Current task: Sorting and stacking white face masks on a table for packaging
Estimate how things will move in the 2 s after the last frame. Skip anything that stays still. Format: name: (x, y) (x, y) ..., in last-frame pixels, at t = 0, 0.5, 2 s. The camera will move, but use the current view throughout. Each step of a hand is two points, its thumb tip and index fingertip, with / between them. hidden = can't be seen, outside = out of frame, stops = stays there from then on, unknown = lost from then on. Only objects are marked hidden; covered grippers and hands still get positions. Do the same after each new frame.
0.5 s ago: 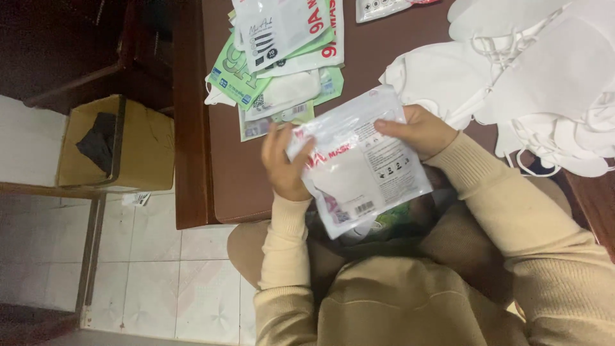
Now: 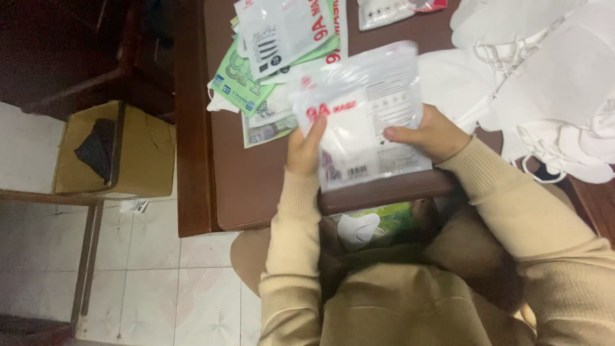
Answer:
white 9A mask package: (362, 120) outside outside
small stack of white face masks: (452, 86) (452, 86) (420, 84)
left hand: (324, 117)/(324, 110) (365, 60)/(378, 56) (374, 70)/(345, 34)
right hand: (382, 132)/(385, 113) outside (440, 66)/(451, 44)

